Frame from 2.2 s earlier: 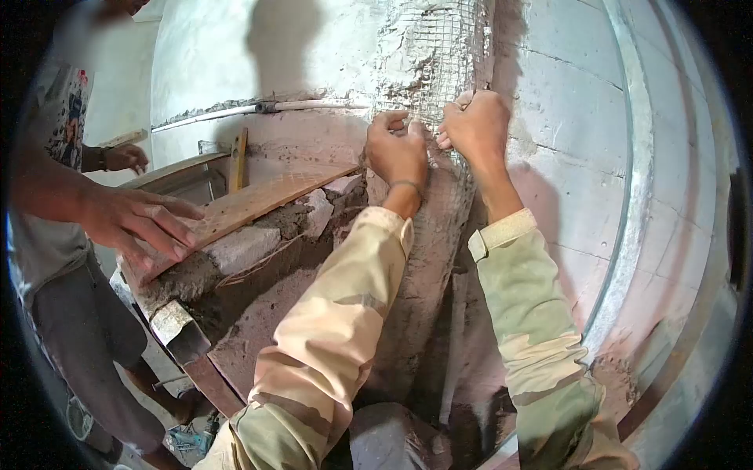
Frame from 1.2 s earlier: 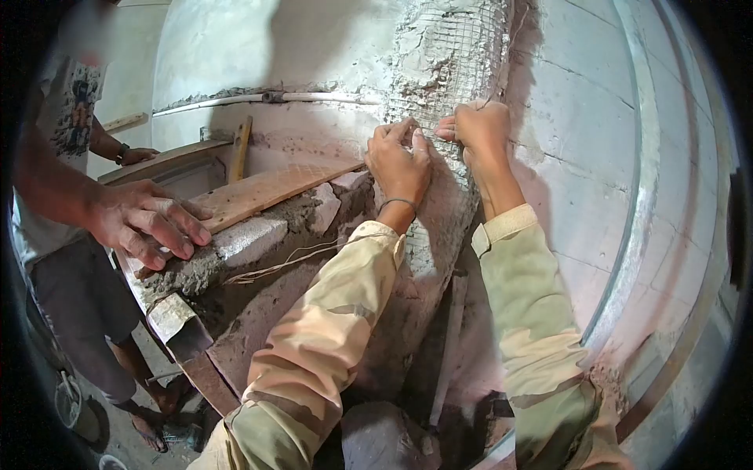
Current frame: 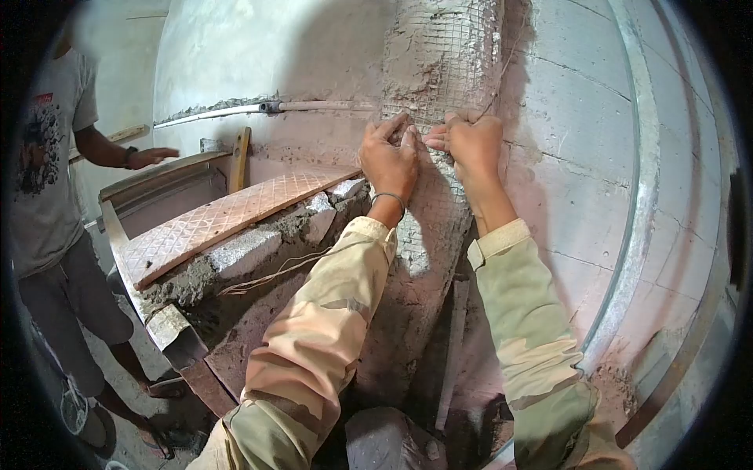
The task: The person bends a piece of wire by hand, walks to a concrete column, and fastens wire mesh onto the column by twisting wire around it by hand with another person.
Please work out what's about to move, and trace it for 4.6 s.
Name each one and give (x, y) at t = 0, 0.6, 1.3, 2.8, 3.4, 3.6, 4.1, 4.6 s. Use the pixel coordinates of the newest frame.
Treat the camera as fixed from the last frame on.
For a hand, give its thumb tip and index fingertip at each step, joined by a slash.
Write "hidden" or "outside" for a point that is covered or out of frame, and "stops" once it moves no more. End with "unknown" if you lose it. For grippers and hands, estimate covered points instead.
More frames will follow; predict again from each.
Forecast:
thin metal tie wire: (480, 116) (462, 130) (480, 126) (440, 127) (429, 124) (432, 126) (430, 137) (427, 153)
left hand: (410, 131)/(401, 119) (408, 134)/(395, 123) (412, 128)/(399, 117) (409, 113)/(404, 120) (384, 110)/(382, 112) (411, 117)/(405, 117) (412, 126)/(405, 122) (420, 127)/(425, 128)
right hand: (448, 113)/(445, 118) (442, 129)/(442, 134) (453, 127)/(451, 134) (454, 127)/(453, 134) (441, 122)/(442, 127) (443, 121)/(440, 127) (443, 127)/(440, 131) (441, 154)/(440, 142)

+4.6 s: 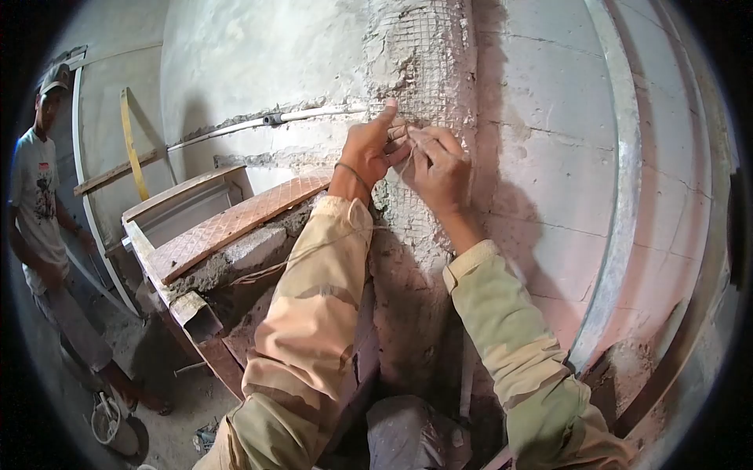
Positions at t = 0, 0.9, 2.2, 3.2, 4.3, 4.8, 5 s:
thin metal tie wire: (408, 143) (405, 132) (437, 142) (442, 164) (384, 170) (372, 213) (362, 233)
left hand: (401, 121)/(405, 121) (403, 134)/(394, 138) (446, 142)/(431, 149) (448, 181)/(437, 169) (366, 193)/(378, 184) (365, 206)/(376, 201) (354, 203)/(366, 201)
right hand: (419, 142)/(416, 132) (411, 122)/(422, 125) (429, 169)/(423, 176) (405, 117)/(414, 108) (406, 127)/(407, 125) (365, 292)/(370, 250) (364, 242)/(363, 245)

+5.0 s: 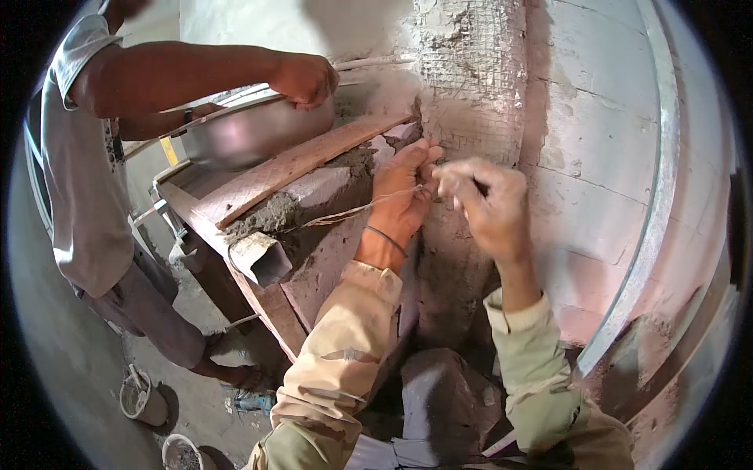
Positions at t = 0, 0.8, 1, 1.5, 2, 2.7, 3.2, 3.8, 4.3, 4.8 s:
thin metal tie wire: (433, 170) (418, 113) (423, 105) (438, 98) (433, 100) (428, 107) (421, 110) (421, 115) (416, 120) (431, 110)
left hand: (420, 143)/(430, 143) (414, 146)/(416, 139) (477, 195)/(461, 148) (432, 105)/(418, 103) (416, 108)/(404, 100) (408, 128)/(405, 117) (398, 121)/(404, 117) (409, 133)/(416, 126) (390, 134)/(413, 125) (400, 131)/(416, 122)
right hand: (444, 174)/(440, 179) (415, 110)/(416, 115) (414, 113)/(416, 115) (414, 113)/(432, 106) (419, 119)/(425, 114) (436, 140)/(441, 128) (418, 134)/(428, 123) (420, 134)/(426, 121) (420, 120)/(422, 118) (422, 116)/(415, 120)

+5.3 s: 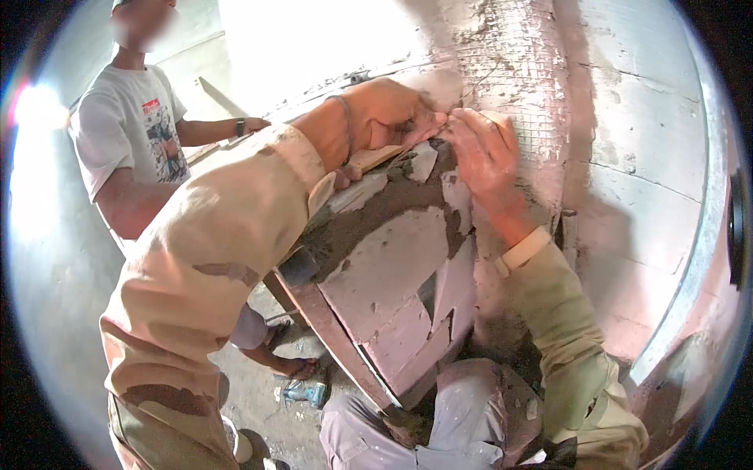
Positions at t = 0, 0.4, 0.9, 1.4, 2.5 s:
left hand: (438, 121)/(442, 119) (431, 131)/(446, 121) (428, 133)/(445, 123) (444, 117)/(448, 118) (445, 130)/(437, 135)
right hand: (458, 135)/(458, 118) (457, 129)/(453, 115) (449, 126)/(451, 133) (498, 171)/(487, 167) unknown

